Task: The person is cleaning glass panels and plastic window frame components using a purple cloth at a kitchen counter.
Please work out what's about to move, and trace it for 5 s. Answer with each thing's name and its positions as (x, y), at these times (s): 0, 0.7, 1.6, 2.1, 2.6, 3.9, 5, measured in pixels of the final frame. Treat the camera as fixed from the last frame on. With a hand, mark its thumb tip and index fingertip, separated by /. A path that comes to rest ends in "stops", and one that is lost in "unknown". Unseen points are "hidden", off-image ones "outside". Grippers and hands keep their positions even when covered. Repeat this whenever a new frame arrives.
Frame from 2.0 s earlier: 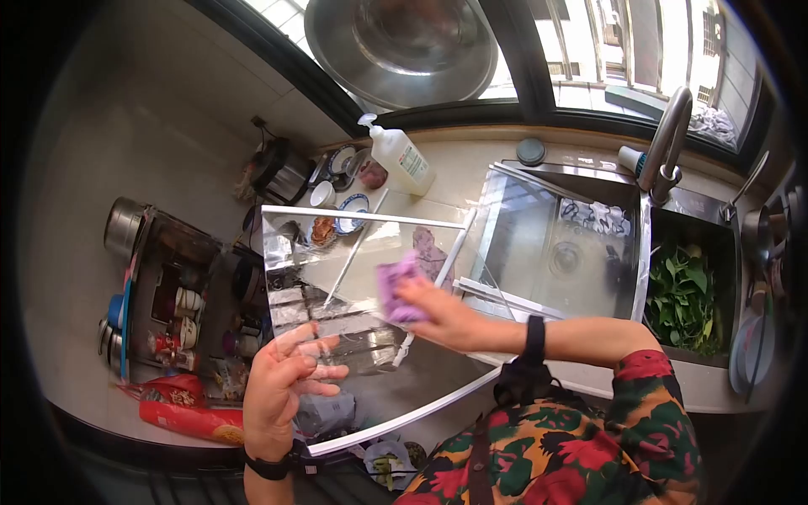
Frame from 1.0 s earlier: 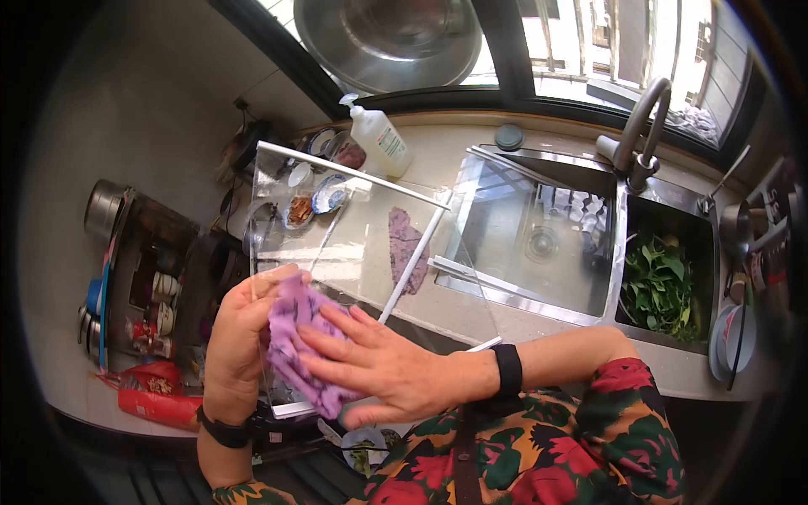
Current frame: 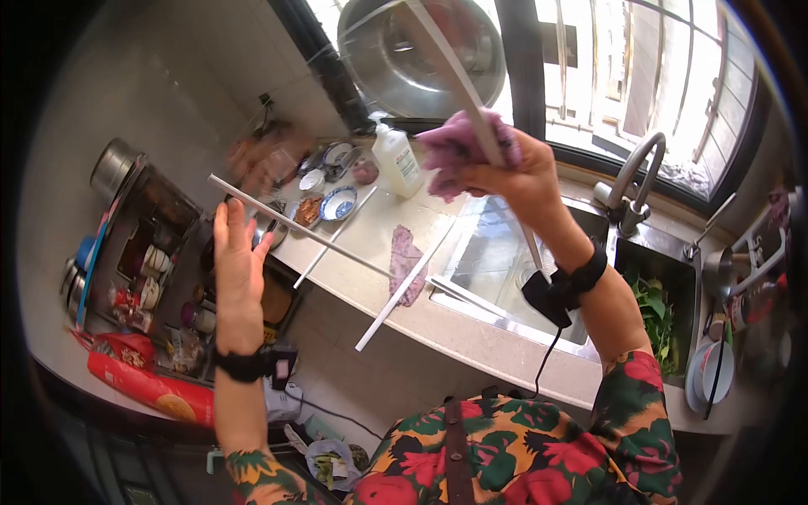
purple cloth: (462, 149) (480, 162) (444, 166) (457, 290) (369, 294) (425, 234) (431, 224)
glass panel with white trim: (379, 164) (386, 215) (387, 210) (398, 216) (385, 209) (321, 263) (358, 243)
left hand: (233, 199)/(234, 199) (305, 244)/(312, 242) (314, 238)/(324, 235) (307, 241)/(314, 239) (310, 241)/(317, 238) (270, 337)/(278, 330) (321, 322)/(325, 314)
right hand: (467, 168)/(455, 128) (475, 170)/(475, 153) (433, 183)/(459, 151) (445, 291)/(472, 280) (366, 301)/(380, 264) (419, 236)/(419, 237) (436, 222)/(441, 213)

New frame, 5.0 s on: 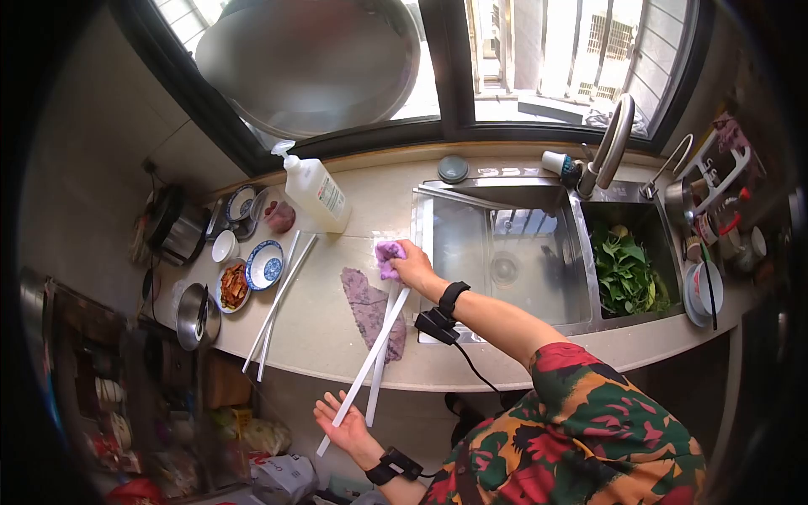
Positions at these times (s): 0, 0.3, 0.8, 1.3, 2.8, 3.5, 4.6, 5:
purple cloth: (388, 258) (436, 259) (392, 296) (488, 274) (516, 296) (481, 239) (484, 180) (530, 242)
glass panel with white trim: (322, 322) (325, 313) (334, 312) (343, 301) (385, 291) stops
glass panel with white trim: (495, 259) (495, 259) (495, 259) (495, 259) (498, 257) (508, 250) (499, 248) (505, 246)
left hand: (314, 411)/(313, 400) (319, 393)/(318, 380) (351, 377)/(372, 360) (372, 368)/(385, 360) (468, 268)/(468, 269) (490, 281)/(481, 248) (489, 275)/(475, 251) (491, 268)/(479, 244)
right hand: (393, 253)/(393, 240) (432, 255)/(430, 244) (387, 289)/(389, 287) (491, 267)/(491, 259) (492, 303)/(505, 282) (472, 242)/(479, 218) (492, 192)/(500, 178) (519, 246)/(526, 241)

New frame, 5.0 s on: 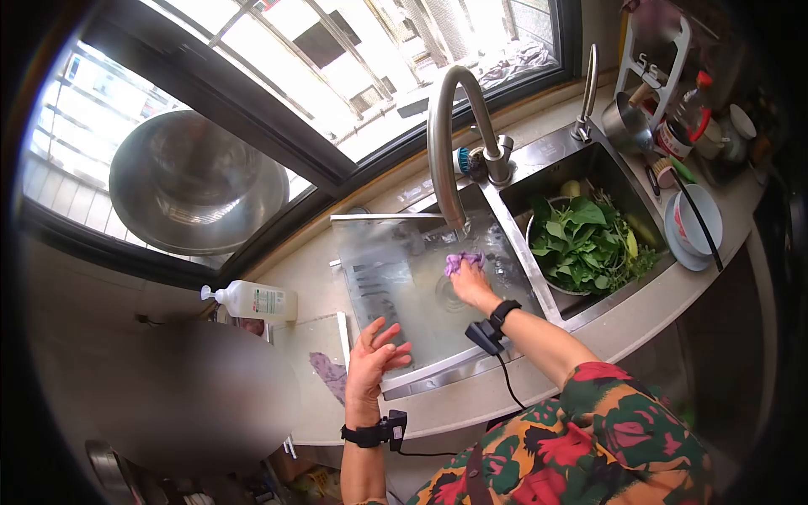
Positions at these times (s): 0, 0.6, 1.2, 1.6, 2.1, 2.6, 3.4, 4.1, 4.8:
purple cloth: (462, 264) (448, 314) (390, 254) (421, 321) (394, 225) (283, 264) (448, 357) (361, 321) (417, 344)
glass panel with white trim: (427, 290) (376, 316) (328, 380) (326, 373) (327, 389) (325, 382) (343, 362) (336, 379) (354, 418)
left hand: (393, 343)/(383, 316) (368, 406)/(347, 370) (363, 489)/(329, 462) (348, 476)/(318, 446) (345, 500)/(316, 470) (343, 482)/(314, 450) (360, 450)/(333, 424) (366, 462)/(337, 434) outside
right hand: (449, 276)/(459, 263) (450, 331)/(448, 301) (381, 264)/(378, 240) (410, 327)/(405, 306) (391, 227)/(375, 211) (305, 257)/(301, 249) (439, 379)/(437, 363) (346, 347)/(346, 319) (357, 268)/(361, 282)

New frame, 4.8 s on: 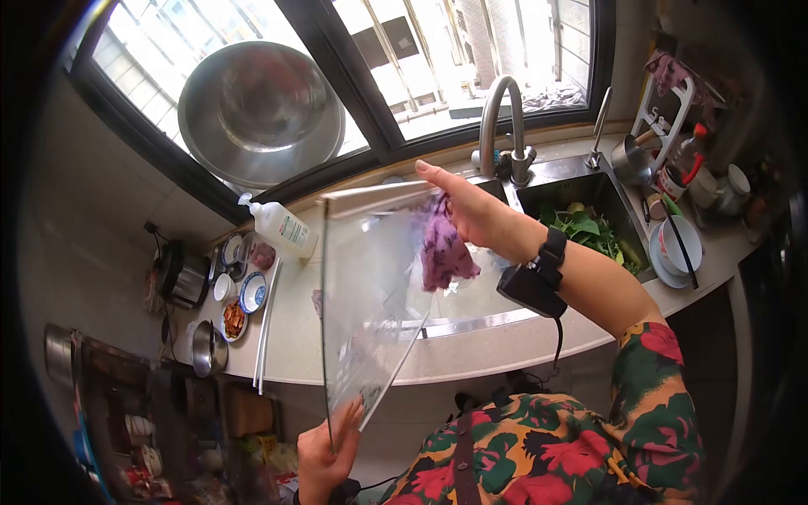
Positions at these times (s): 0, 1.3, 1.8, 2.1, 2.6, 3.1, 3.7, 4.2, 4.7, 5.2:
purple cloth: (443, 246) (465, 313) (497, 287) (453, 297) (493, 294) (499, 296) (498, 297) (471, 298) (488, 281) (427, 293)
glass panel with white trim: (376, 290) (407, 301) (403, 305) (406, 300) (369, 288) (356, 292) (368, 301) (330, 314) (327, 317) (412, 297)
left hand: (352, 429)/(348, 403) (384, 349)/(365, 324) (370, 358)/(358, 326) (362, 341)/(354, 310) (324, 329)/(314, 295) (334, 338)/(320, 306) (336, 351)/(324, 322) (296, 373)/(277, 342) (297, 392)/(274, 357) (380, 351)/(365, 321)
right hand: (423, 167)/(413, 191) (474, 303)/(476, 281) (491, 271)/(490, 253) (459, 312)/(440, 298) (491, 283)/(495, 283) (503, 275)/(506, 271) (493, 285)/(493, 288) (462, 295)/(464, 290) (484, 275)/(493, 270) (427, 300)/(418, 284)

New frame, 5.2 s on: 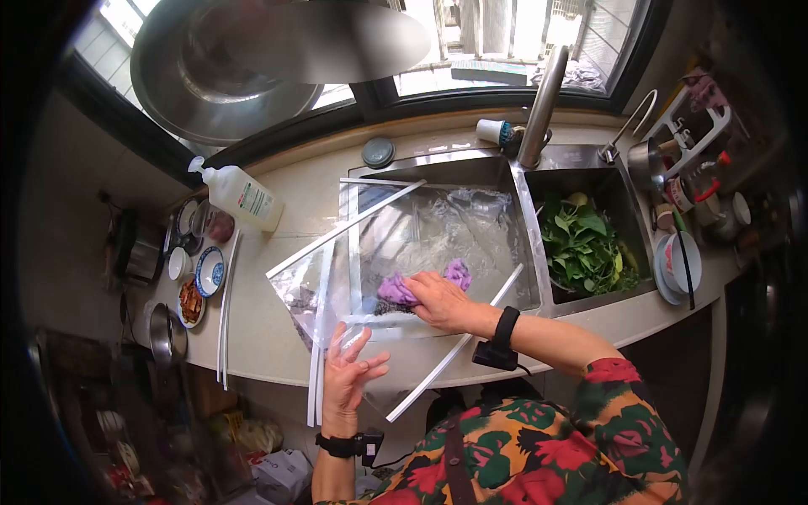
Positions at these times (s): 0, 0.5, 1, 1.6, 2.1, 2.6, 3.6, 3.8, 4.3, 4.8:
purple cloth: (417, 285) (376, 290) (361, 293) (425, 277) (475, 242) stops
glass panel with white trim: (398, 288) (399, 291) (396, 290) (393, 292) (391, 296) (388, 299) stops
steel wool scrubber: (389, 307) (348, 310) (333, 318) (321, 299) (365, 307) (315, 280) (402, 203) (300, 290) (339, 322) (348, 367)
left hand: (366, 363)/(344, 322) (362, 361)/(354, 334) (347, 350)/(313, 334) (321, 309)/(322, 300) (353, 339)/(338, 318) (346, 342)/(330, 330) (346, 345)/(333, 335) (345, 343)/(331, 334) (343, 346)/(330, 329) (311, 354)/(333, 335)
right hand: (419, 298)/(409, 278) (374, 299)/(364, 283) (357, 302)/(350, 291) (416, 260)/(417, 262) (371, 326)/(350, 304) (323, 269)/(315, 267) (386, 213)/(384, 213) (295, 288)/(288, 284) (348, 324)/(333, 320) (368, 372)/(348, 369)

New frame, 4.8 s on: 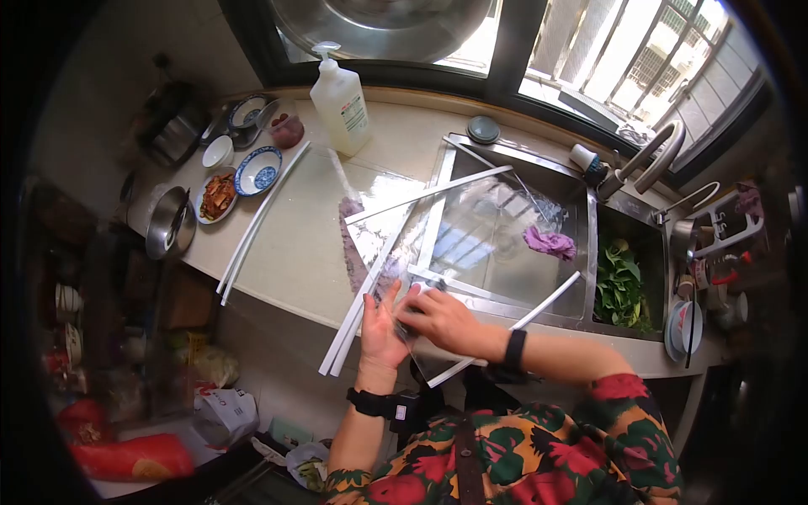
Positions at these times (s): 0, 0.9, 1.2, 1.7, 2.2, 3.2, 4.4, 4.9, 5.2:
glass panel with white trim: (460, 263) (470, 265) (472, 265) (468, 269) (470, 268) (473, 261) (459, 258) (485, 250) (481, 249)
steel wool scrubber: (410, 316) (505, 326) (491, 331) (505, 305) (536, 300) (539, 284) (555, 227) (500, 238) (497, 293)
left hand: (370, 291)/(399, 278) (447, 345)/(448, 334) (433, 335)/(453, 334) (422, 333)/(450, 326) (436, 331)/(448, 319) (439, 339)/(440, 327) (418, 326)/(422, 318) (504, 301)/(487, 261) (494, 303)/(498, 262)
right hand: (429, 327)/(412, 318) (501, 337)/(497, 327) (523, 316)/(520, 308) (519, 300)/(516, 291) (538, 304)/(535, 290) (543, 295)/(539, 282) (561, 221)/(561, 222) (511, 247)/(507, 242) (511, 287)/(501, 282)

